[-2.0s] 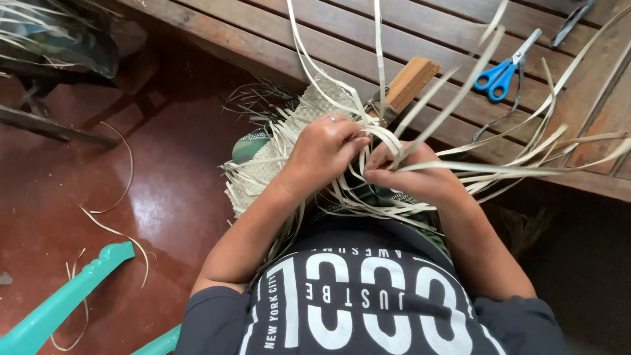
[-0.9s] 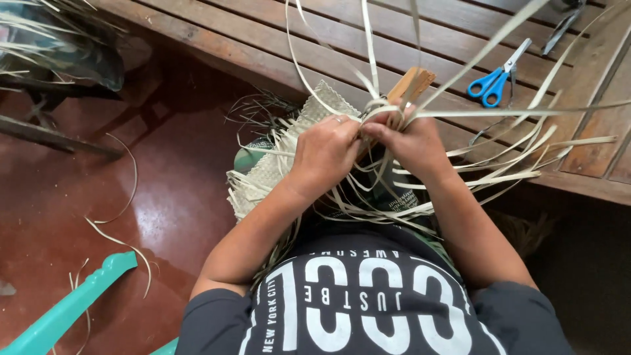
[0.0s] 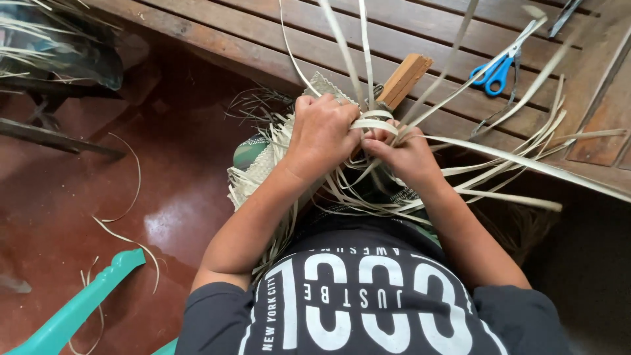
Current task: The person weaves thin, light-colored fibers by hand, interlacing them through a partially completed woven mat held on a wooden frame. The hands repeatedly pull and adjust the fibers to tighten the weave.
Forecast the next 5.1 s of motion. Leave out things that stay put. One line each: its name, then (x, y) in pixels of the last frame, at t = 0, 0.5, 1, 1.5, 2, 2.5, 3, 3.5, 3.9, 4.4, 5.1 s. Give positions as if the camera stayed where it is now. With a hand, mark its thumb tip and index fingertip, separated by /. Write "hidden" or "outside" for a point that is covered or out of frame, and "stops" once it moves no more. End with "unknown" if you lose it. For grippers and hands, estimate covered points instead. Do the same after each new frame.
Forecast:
woven fiber mat with loose strands on a wooden frame: (281, 153) (279, 150) (286, 150) (296, 156) (298, 173) (312, 164) (286, 160) (293, 160) (304, 171) (316, 169) (314, 171)
left hand: (361, 130)/(350, 127) (350, 125)/(348, 125) (365, 118)/(363, 117) unknown
right hand: (358, 145)/(369, 147) (405, 157)/(425, 108) (393, 160)/(382, 140) (394, 197)/(394, 185) (368, 131)/(372, 77) (356, 139)/(363, 76) (348, 125)/(354, 75) (349, 128)/(359, 69) (347, 81)/(353, 8) (362, 155)/(359, 152) (355, 102)/(355, 99)

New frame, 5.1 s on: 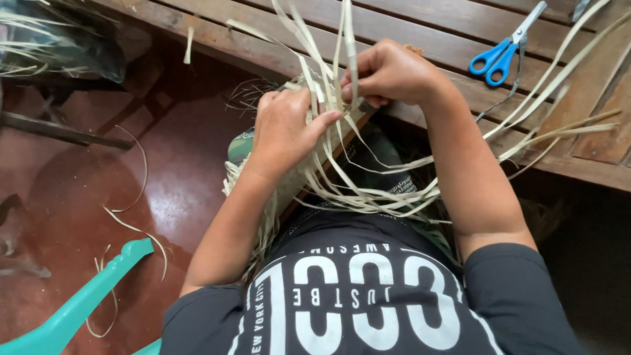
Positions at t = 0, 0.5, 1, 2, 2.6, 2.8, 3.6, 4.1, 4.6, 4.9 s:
woven fiber mat with loose strands on a wooden frame: (301, 168) (299, 161) (299, 164) (295, 168) (272, 162) (277, 162) (275, 161) (263, 162) (267, 160) (269, 160)
left hand: (343, 117)/(314, 118) (336, 131)/(329, 129) (332, 131)/(330, 128) (340, 95)/(314, 61) (35, 75)/(43, 56) (104, 147)/(102, 135) (271, 137)/(270, 132) (161, 126)/(164, 127) (261, 123)/(257, 123) (260, 125)/(258, 125)
right hand: (343, 95)/(343, 92) (337, 88)/(339, 86) (335, 87)/(330, 81) (342, 98)/(345, 95) (336, 113)/(334, 108) (333, 114)/(333, 105) (338, 111)/(338, 106) stops

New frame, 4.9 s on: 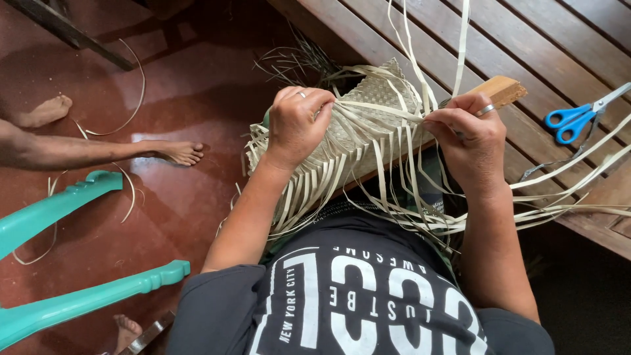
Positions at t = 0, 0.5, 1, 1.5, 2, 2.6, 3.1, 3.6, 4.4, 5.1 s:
woven fiber mat with loose strands on a wooden frame: (330, 143) (339, 141) (351, 147) (360, 152) (363, 152) (351, 155) (355, 148) (359, 148) (372, 144) (368, 156)
left hand: (332, 104)/(332, 103) (301, 69)/(304, 53) (446, 95)/(400, 133) (432, 121)/(433, 118) (437, 121)/(425, 107) (446, 115)/(436, 109) (442, 97)/(429, 96) (454, 77)/(447, 77) (467, 93)/(470, 93) (434, 107)/(414, 109)
right hand: (427, 118)/(428, 118) (455, 109)/(464, 94) (443, 130)/(449, 116) (446, 133)/(459, 127) (449, 139)/(451, 141) (454, 106)/(451, 105) (429, 117)/(430, 121) (430, 112)/(432, 116) (440, 111)/(441, 112) (455, 107)/(452, 97)

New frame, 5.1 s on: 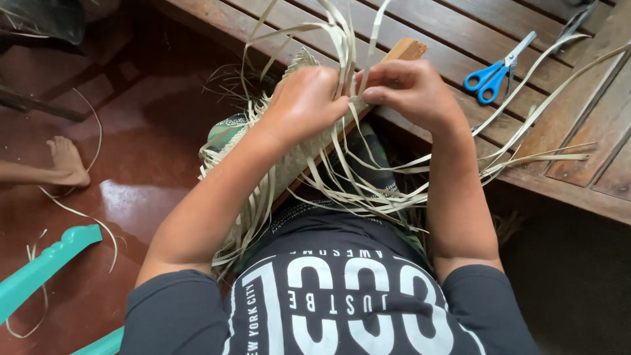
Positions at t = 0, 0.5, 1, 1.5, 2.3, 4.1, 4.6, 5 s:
woven fiber mat with loose strands on a wooden frame: (296, 158) (293, 143) (285, 152) (286, 153) (285, 158) (274, 135) (276, 133) (277, 128)
left hand: (346, 97)/(329, 103) (319, 116)/(305, 118) (308, 102)/(309, 106) (303, 101)/(310, 106) (311, 106)/(309, 106) (354, 95)/(363, 99) (348, 90)/(357, 100) (362, 69)/(363, 77)
right hand: (363, 94)/(358, 84) (352, 99)/(348, 92) (344, 85)/(342, 79) (363, 116)/(364, 113) (365, 115)/(368, 115) (381, 97)/(387, 106) unknown

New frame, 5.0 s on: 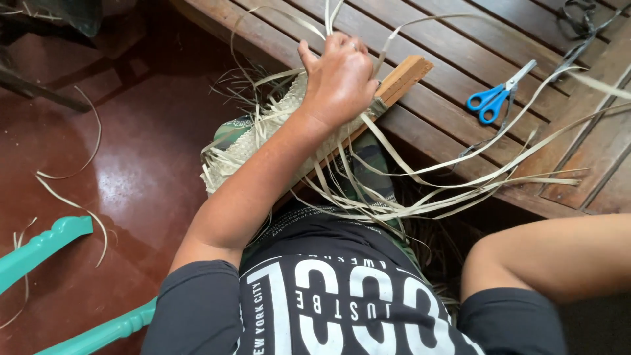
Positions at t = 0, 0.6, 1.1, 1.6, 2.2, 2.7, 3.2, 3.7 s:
woven fiber mat with loose strands on a wooden frame: (284, 128) (293, 142) (289, 151) (285, 155) (288, 154) (292, 153) (286, 148) (285, 136)
left hand: (370, 79)/(371, 86) (361, 40)/(351, 34) (346, 96)/(339, 94) (334, 112)/(321, 110) (324, 108)/(315, 106) (325, 107)/(312, 105) (335, 107)/(326, 94) (352, 104)/(364, 105)

